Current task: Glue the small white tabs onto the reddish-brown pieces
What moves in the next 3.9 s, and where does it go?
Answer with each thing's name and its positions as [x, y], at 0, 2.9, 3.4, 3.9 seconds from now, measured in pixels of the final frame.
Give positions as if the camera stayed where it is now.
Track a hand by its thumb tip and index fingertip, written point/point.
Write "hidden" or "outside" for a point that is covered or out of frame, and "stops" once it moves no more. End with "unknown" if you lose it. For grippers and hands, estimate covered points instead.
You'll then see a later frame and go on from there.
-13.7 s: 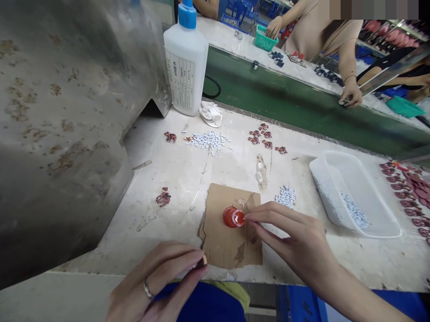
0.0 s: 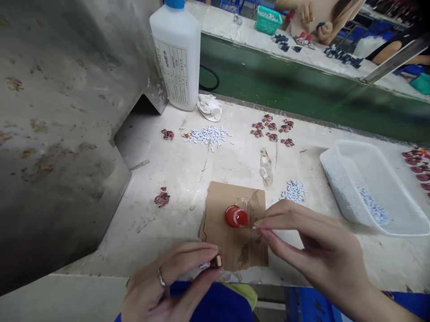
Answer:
reddish-brown piece: [214, 262] [279, 145] stops
small white tab: hidden [279, 220] [266, 223] [246, 219]
right hand: [265, 230]/[255, 233] [289, 228]/[284, 224] [276, 228]/[271, 231] [258, 222]/[249, 224]

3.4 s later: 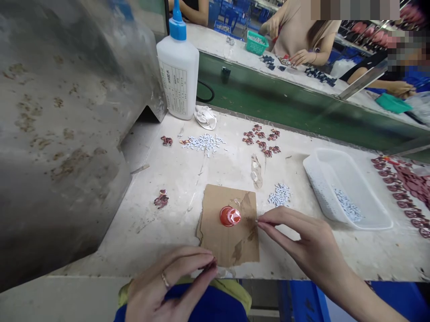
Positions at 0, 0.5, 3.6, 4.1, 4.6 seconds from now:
reddish-brown piece: hidden [204, 259] [255, 148] stops
small white tab: [257, 221] [239, 217] hidden hidden hidden
right hand: [265, 224]/[261, 227] [250, 219]/[242, 221] [277, 199]/[267, 201] [276, 211]/[268, 214] [255, 218]/[249, 220]

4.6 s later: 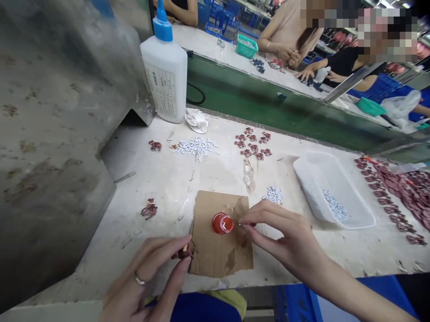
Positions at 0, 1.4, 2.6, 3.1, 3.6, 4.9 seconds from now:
reddish-brown piece: [185, 251] [210, 262] [246, 161] stops
small white tab: [239, 224] [214, 257] hidden hidden hidden hidden
small white tab: hidden hidden hidden hidden [246, 219] [224, 267]
left hand: [183, 262]/[188, 247] [201, 270]/[208, 262] unknown
right hand: [247, 226]/[241, 229] [222, 259]/[217, 272] [265, 180]/[262, 178] [269, 202]/[266, 202] [251, 222]/[248, 223] [233, 265]/[230, 276]

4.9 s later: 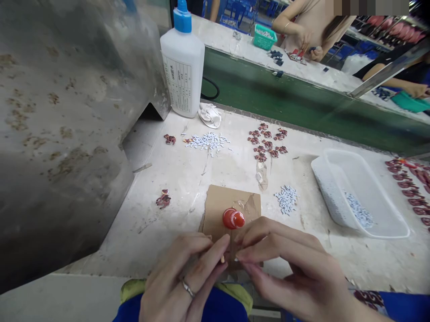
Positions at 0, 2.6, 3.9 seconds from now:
reddish-brown piece: [223, 258] [279, 164] [279, 164]
right hand: [246, 258]/[244, 268] [273, 204]/[270, 207] [256, 219]/[248, 221]

